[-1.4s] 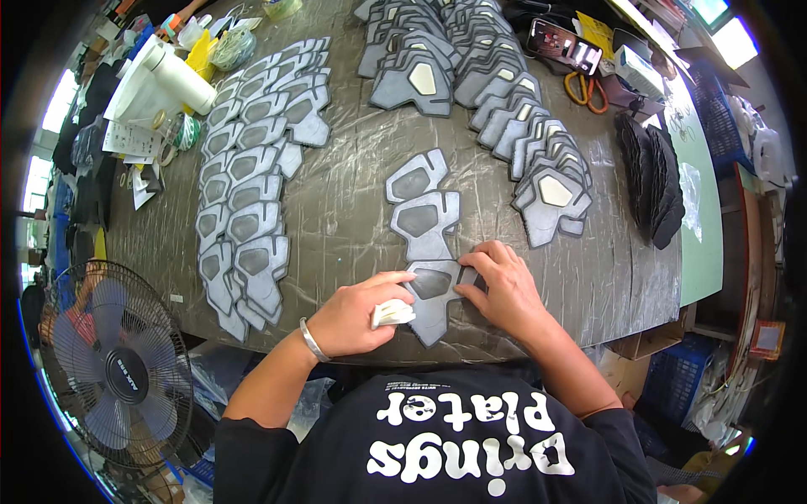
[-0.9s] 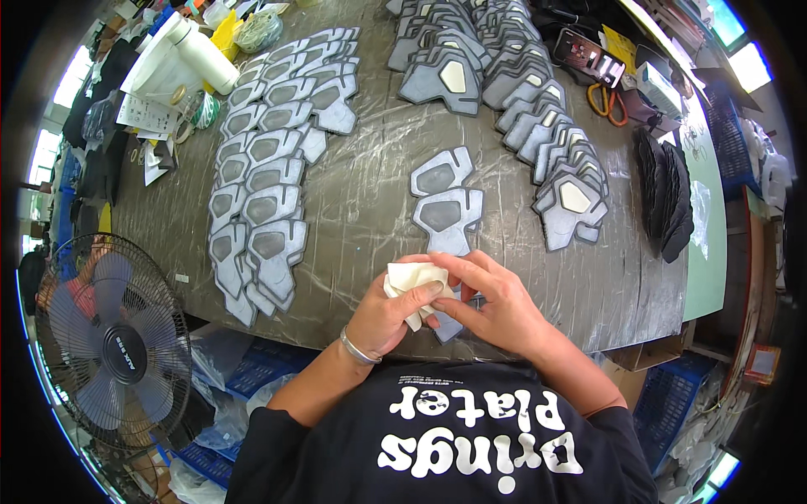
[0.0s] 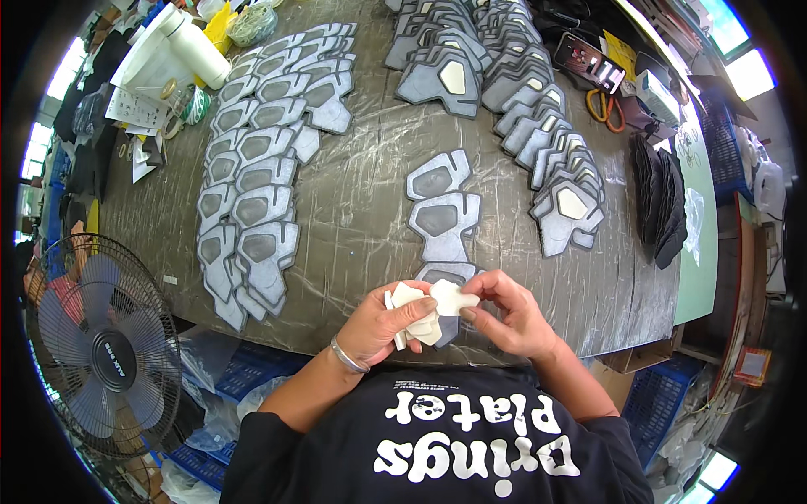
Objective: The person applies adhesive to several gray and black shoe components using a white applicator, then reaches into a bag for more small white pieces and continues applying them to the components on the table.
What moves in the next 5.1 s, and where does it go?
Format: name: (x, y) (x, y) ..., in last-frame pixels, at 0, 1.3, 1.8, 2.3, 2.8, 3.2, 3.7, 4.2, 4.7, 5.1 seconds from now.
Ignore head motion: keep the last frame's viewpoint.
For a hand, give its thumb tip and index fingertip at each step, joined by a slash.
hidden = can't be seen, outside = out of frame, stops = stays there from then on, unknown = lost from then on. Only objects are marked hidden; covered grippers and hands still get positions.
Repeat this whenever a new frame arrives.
bunch of white foam pads: (414, 315) (406, 335) (412, 334) (391, 309) (410, 304) (410, 297) (409, 279) (420, 282) (421, 283) (432, 278)
gray shoe component with black edge: (446, 287) (446, 303) (445, 304) (528, 245) (558, 214) stops
white pentagonal foam pad: (450, 297) (446, 288) (445, 290) (537, 229) (560, 201) stops
white pentagonal foam pad: hidden hidden hidden hidden (424, 283) (442, 271) (455, 232) (444, 230) stops
left hand: (427, 300)/(433, 296) (427, 341)/(424, 330) (427, 339)/(423, 329) (401, 297)/(405, 289) (432, 294)/(439, 271) (431, 289)/(430, 276) (427, 280)/(425, 260) (432, 283)/(427, 262) stops
right hand: (468, 309)/(463, 290) (463, 296)/(469, 306) (463, 297)/(478, 293) (549, 246)/(555, 222) (442, 303)/(435, 273) (449, 287)/(449, 278) (472, 231)/(473, 245) (461, 222)/(470, 233) stops

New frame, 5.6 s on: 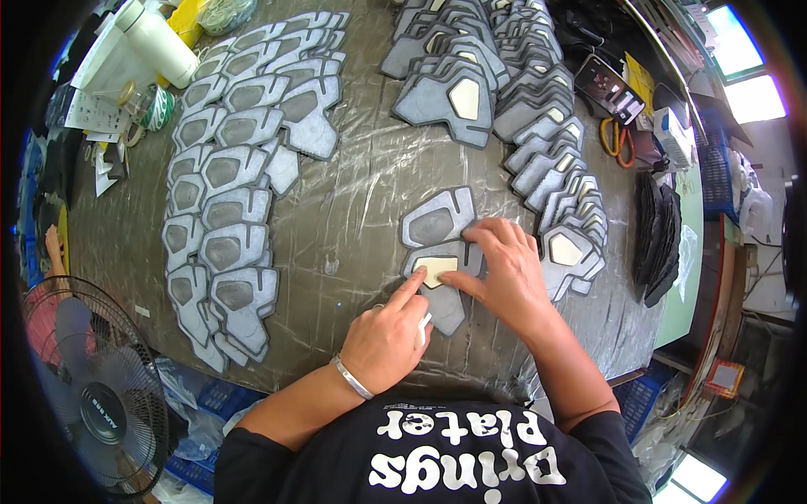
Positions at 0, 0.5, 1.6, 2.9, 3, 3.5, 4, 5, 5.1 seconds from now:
bunch of white foam pads: (424, 328) (385, 331) (418, 321) (404, 364) (405, 365) (405, 362) (405, 359) (471, 338) (508, 321)
gray shoe component with black edge: (441, 282) (551, 271) (566, 267) (566, 267) (566, 267) (566, 267) (566, 267) hidden hidden
gray shoe component with black edge: (438, 222) (438, 222) (438, 222) (430, 318) (428, 318) (429, 315) (427, 317) (563, 267) (556, 260)
white pentagonal foam pad: (435, 270) (559, 257) (578, 254) (578, 254) (578, 254) (578, 254) (578, 254) hidden hidden
white pentagonal foam pad: hidden hidden (470, 271) (432, 305) (426, 304) (428, 300) (426, 301) (573, 259) (568, 251)
left hand: (424, 329)/(419, 313) (404, 325)/(403, 309) (439, 316)/(436, 294) (408, 369)/(414, 337) (408, 369)/(414, 337) unknown
right hand: (454, 274)/(474, 238) (563, 277)/(574, 256) (476, 280)/(470, 275) (452, 310)/(449, 312) (447, 306)/(447, 310) (444, 301)/(454, 308) (443, 300)/(456, 310) (572, 271)/(585, 251) (567, 263)/(597, 236)

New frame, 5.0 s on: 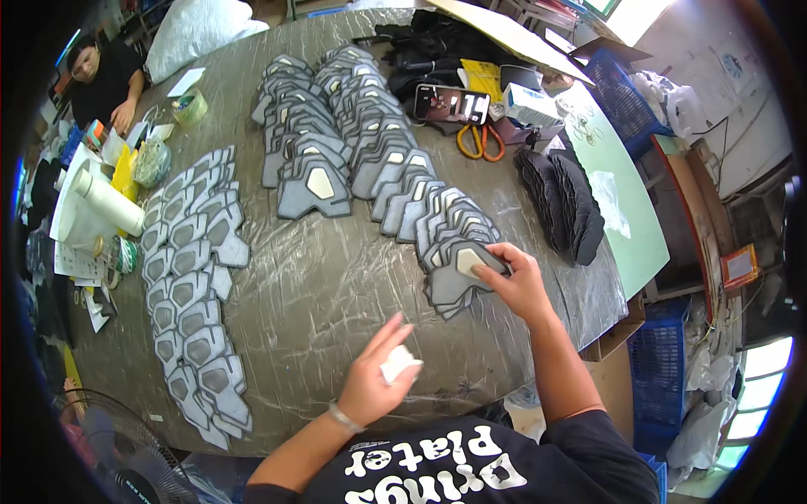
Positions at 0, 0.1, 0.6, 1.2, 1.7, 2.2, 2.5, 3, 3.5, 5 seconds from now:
bunch of white foam pads: (398, 364) (432, 340) (451, 315) (325, 271) hidden hidden hidden hidden (327, 283) (181, 375)
gray shoe component with black edge: (460, 275) (458, 272) (463, 280) (332, 236) (323, 210) (317, 202) (318, 200) (318, 201) (310, 202) (310, 202)
white pentagonal foam pad: (469, 263) (469, 259) (473, 269) (338, 227) (329, 204) (322, 196) stops
stack of padded gray shoe components: (455, 236) (455, 236) (455, 238) (325, 208) (313, 175) (316, 167) (318, 166) (316, 170) (306, 175) (306, 175)
long row of padded gray shoe components: (377, 136) (377, 136) (377, 136) (377, 136) (377, 136) (371, 125) (374, 121) (368, 118) stops
batch of overlapping plain gray shoe components: (189, 280) (189, 280) (189, 280) (189, 280) (189, 280) (189, 280) (189, 280) (189, 280) (189, 280) (196, 299)
left hand: (410, 370)/(404, 329) (444, 348)/(439, 308) (459, 318)/(453, 288) (333, 268)/(324, 249) (313, 230)/(295, 193) (303, 220)/(299, 170) (305, 221)/(300, 169) (303, 219)/(294, 170) (325, 276)/(311, 252) (181, 369)/(174, 350)
right hand: (472, 274)/(480, 251) (472, 269)/(492, 233) (460, 257)/(480, 221) (336, 233)/(349, 187) (334, 223)/(337, 176) (422, 248)/(433, 175) (393, 198)/(418, 141) (390, 194)/(418, 131) (343, 272)/(332, 235) (206, 307)/(222, 305)

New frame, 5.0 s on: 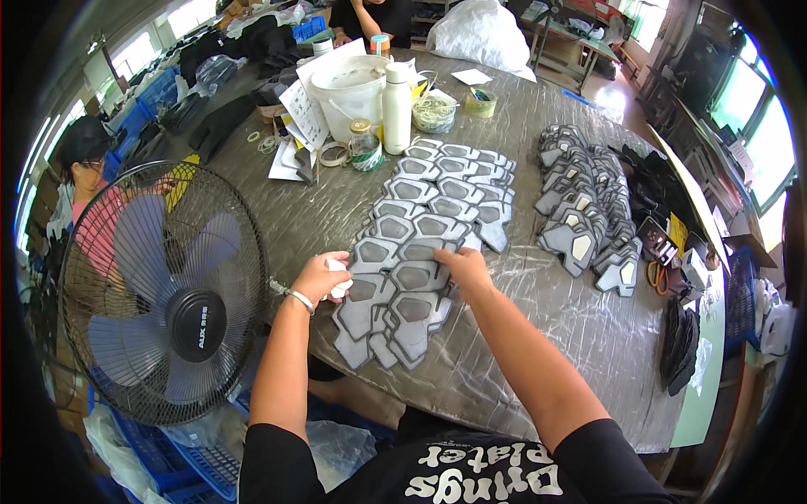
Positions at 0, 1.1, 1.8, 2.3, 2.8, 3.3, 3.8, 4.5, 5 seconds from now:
bunch of white foam pads: (338, 278) (378, 235) hidden hidden hidden hidden hidden hidden hidden
batch of overlapping plain gray shoe components: (416, 239) (434, 239) (420, 232) (420, 233) (420, 242) (422, 236) (422, 237) (415, 243) (406, 242)
left hand: (350, 275)/(349, 256) (375, 244)/(378, 236) (370, 220)/(373, 204) (377, 196)/(400, 188) (376, 206)/(400, 187) (420, 205)/(446, 199) (421, 214)/(445, 209) (415, 212)/(439, 207) (370, 202)/(376, 186)
right hand: (436, 252)/(441, 261) (444, 253)/(446, 254) (431, 253)/(431, 251) (421, 263)/(420, 256) (428, 270)/(433, 268) (423, 264)/(428, 262) (415, 267)/(419, 262) (408, 294)/(415, 293) (418, 286)/(420, 280)

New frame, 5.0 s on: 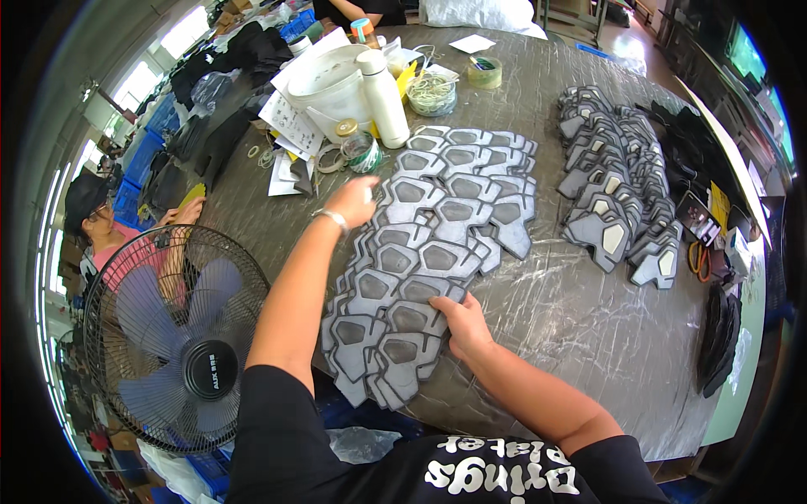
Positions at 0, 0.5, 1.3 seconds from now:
bunch of white foam pads: hidden (353, 249) (397, 274)
batch of overlapping plain gray shoe components: (422, 246) (426, 246) (460, 257)
left hand: (382, 205)/(386, 185) (363, 241)/(365, 229) (406, 261)/(399, 245)
right hand: (436, 295)/(440, 286) (438, 283)/(440, 278) (490, 291)/(495, 283)

